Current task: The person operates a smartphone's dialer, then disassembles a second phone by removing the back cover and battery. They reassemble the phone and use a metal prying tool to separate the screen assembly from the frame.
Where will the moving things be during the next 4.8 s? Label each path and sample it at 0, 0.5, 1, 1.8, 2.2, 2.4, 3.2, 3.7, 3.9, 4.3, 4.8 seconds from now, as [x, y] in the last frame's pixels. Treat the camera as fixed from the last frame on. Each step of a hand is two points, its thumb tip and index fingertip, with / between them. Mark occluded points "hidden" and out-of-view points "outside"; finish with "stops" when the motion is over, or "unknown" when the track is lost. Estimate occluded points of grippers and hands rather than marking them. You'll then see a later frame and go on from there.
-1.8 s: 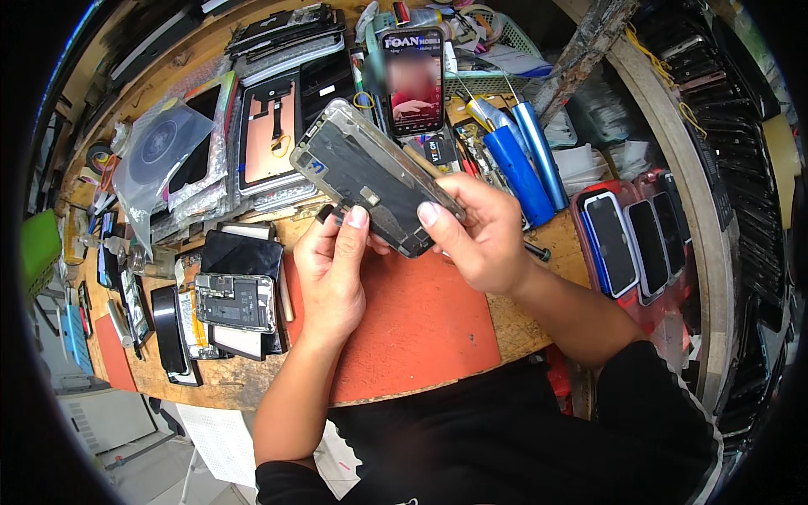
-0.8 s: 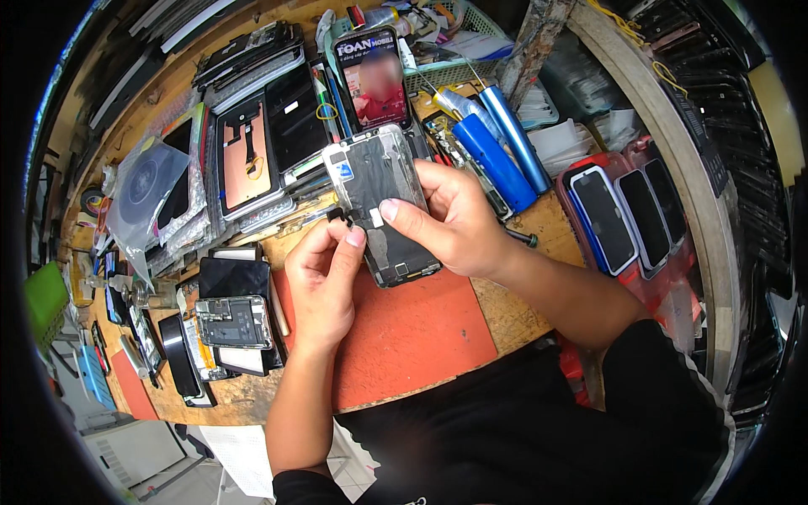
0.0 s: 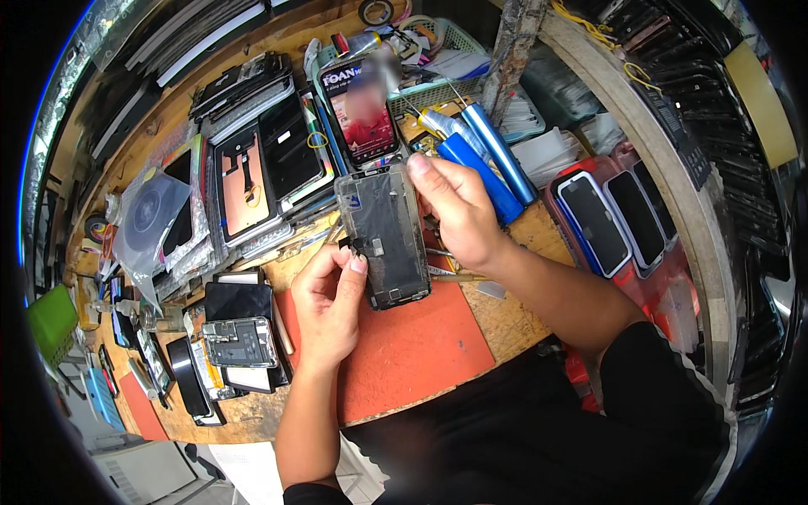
phone screen assembly: [384, 236] [361, 223] [359, 228] [361, 223] [365, 225] [367, 226] [362, 231] [365, 247] [364, 248] [363, 251] [349, 247]
left hand: [361, 258]/[361, 273] [337, 249]/[344, 258] [343, 247]/[351, 241] [337, 245]/[348, 248] [342, 249]/[349, 259] [345, 249]/[347, 260] [335, 251]/[341, 250] [355, 249]/[366, 255] [358, 249]/[367, 256] [355, 252]/[363, 255] [340, 249]/[347, 256]
right hand: [404, 168]/[397, 200] [383, 202]/[387, 220] [381, 222]/[392, 232] [400, 181]/[390, 185] [399, 184]/[396, 185] [398, 184]/[400, 187] [396, 194]/[398, 199] [391, 204]/[391, 206] [391, 206]/[392, 209] [388, 215]/[393, 217] [381, 240]/[388, 244]

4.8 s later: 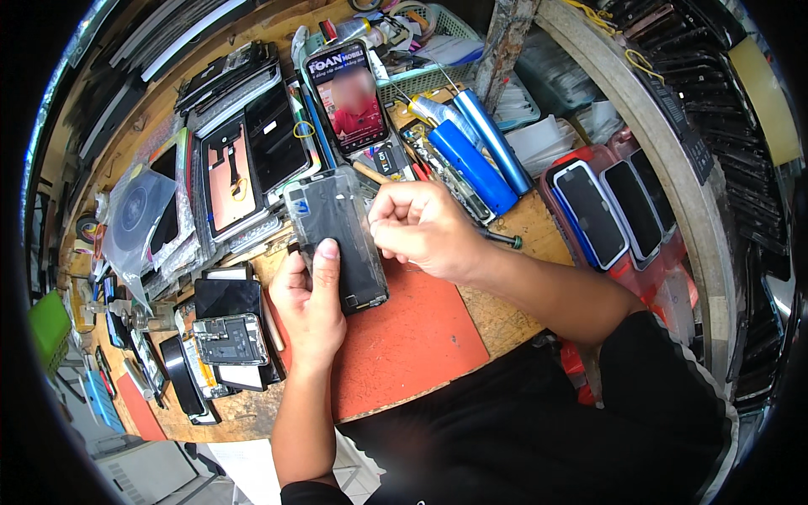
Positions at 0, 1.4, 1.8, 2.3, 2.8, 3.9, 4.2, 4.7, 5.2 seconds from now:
phone screen assembly: [337, 240] [267, 230] [326, 250] [299, 230] [296, 222] [296, 219] [299, 218] [301, 213] [310, 222]
left hand: [327, 243]/[335, 250] [241, 231]/[256, 223] [303, 256]/[310, 235] [250, 244]/[208, 224] [212, 252]/[238, 212] [199, 262]/[245, 228] [242, 237]/[255, 232] [247, 232]/[255, 227] [229, 240]/[248, 211]
right hand: [370, 232]/[377, 237] [371, 255]/[397, 275] [369, 234]/[348, 252] [364, 240]/[353, 249] [367, 237]/[360, 243] [365, 229]/[369, 242] [361, 226]/[365, 239] [360, 222]/[364, 237] [370, 205]/[367, 218]

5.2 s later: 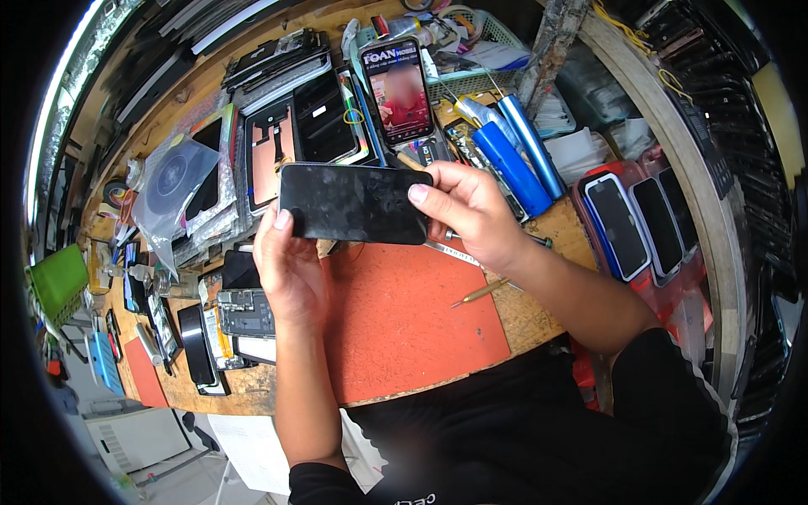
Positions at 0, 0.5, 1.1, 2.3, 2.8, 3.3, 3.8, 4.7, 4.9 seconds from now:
phone screen assembly: [355, 203] [351, 179] [358, 180] [402, 207] [398, 188] [400, 194] [400, 190] [396, 194] [392, 200]
left hand: [271, 213]/[292, 187] [321, 208]/[316, 194] [346, 212]/[331, 211] [378, 242]/[361, 238] [290, 221]/[304, 213] [301, 209]/[310, 212] [298, 211]/[310, 216] [304, 213]/[319, 220] [307, 213]/[323, 221]
right hand: [416, 192]/[411, 204] [430, 163]/[412, 177] [409, 195]/[410, 218] [392, 248]/[379, 232] [410, 197]/[390, 202] [417, 181]/[403, 203] [417, 180]/[397, 194] [408, 193]/[388, 203] [404, 200]/[386, 214]

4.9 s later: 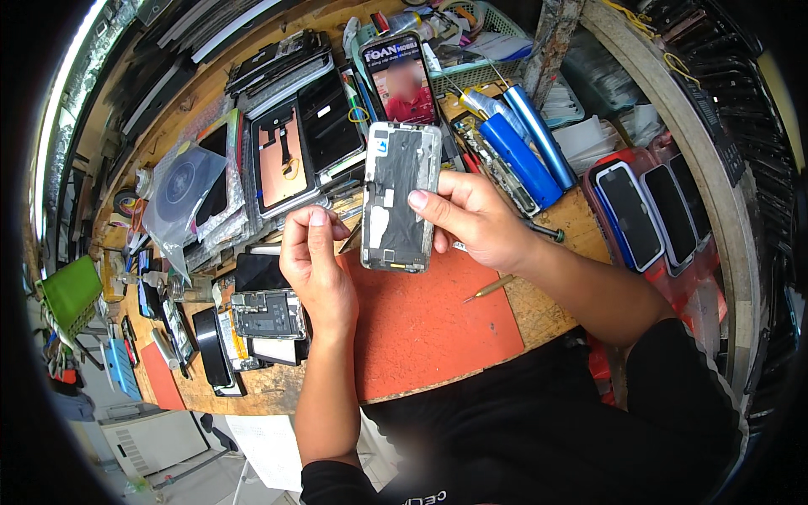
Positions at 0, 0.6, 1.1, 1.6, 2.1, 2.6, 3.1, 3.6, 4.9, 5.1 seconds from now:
phone screen assembly: [400, 197] [397, 209] [399, 198] [398, 200] [398, 199] [396, 209] [435, 224] [439, 226] [375, 266] [359, 351]
left hand: [316, 213]/[332, 221] [315, 214]/[328, 219] [347, 214]/[358, 208] [359, 218]/[359, 219] [359, 222]/[355, 218] [363, 222]/[359, 223] [394, 235]/[399, 233] [395, 241]/[401, 239] [312, 288]/[290, 241] [357, 400]/[326, 361]
right hand: [412, 197]/[395, 211] [409, 205]/[397, 224] [411, 197]/[395, 212] [407, 205]/[400, 223] [407, 209]/[403, 226] [406, 222]/[392, 211] [414, 221]/[411, 202] [421, 230]/[408, 205] [472, 182]/[467, 171] [543, 274]/[547, 267]

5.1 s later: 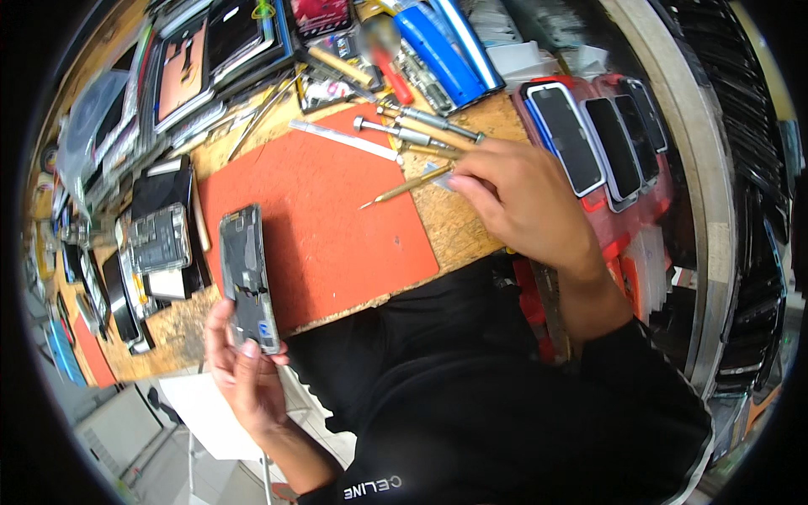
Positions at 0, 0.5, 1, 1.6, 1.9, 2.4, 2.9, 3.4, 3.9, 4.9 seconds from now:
phone screen assembly: [249, 278] [295, 305] stops
small flat metal prying blade: [439, 177] [428, 187] [436, 189] [316, 257] [299, 255] [297, 258] stops
left hand: [250, 339]/[219, 294] [335, 361]/[258, 344] [347, 338]/[324, 309] [360, 347]/[316, 314] [362, 360]/[318, 320] [362, 361]/[319, 320] unknown
right hand: [461, 180]/[466, 173] [450, 190]/[453, 179] [458, 195]/[457, 179] [335, 244]/[328, 241] [314, 245]/[308, 242] [308, 250]/[300, 247] [306, 249]/[298, 247] [308, 250]/[302, 248] stops

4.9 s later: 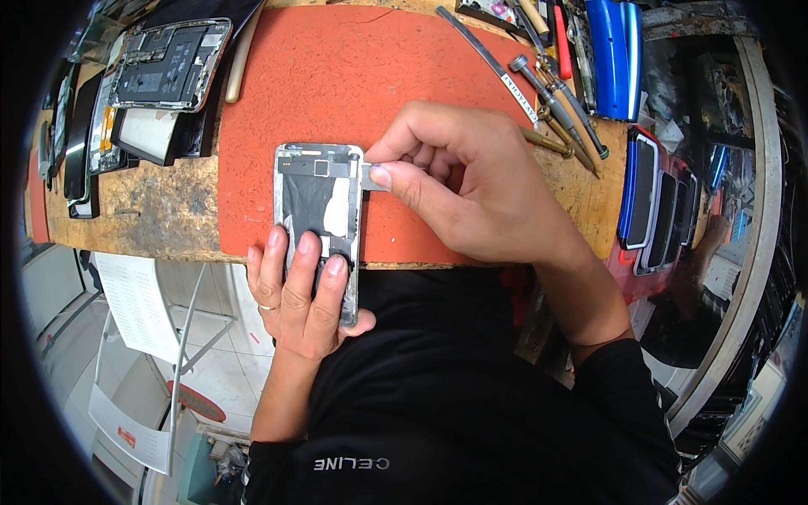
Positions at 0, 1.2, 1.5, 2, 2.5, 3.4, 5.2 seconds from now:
small flat metal prying blade: [374, 177] [375, 177] [373, 181] [373, 181] [371, 190] [370, 199] [376, 232]
right hand: [384, 169]/[382, 165] [386, 171]/[383, 167] [384, 174]/[381, 170] [384, 174]/[382, 170] [382, 181]/[380, 178] [380, 190]/[378, 186] [393, 228]/[383, 220]

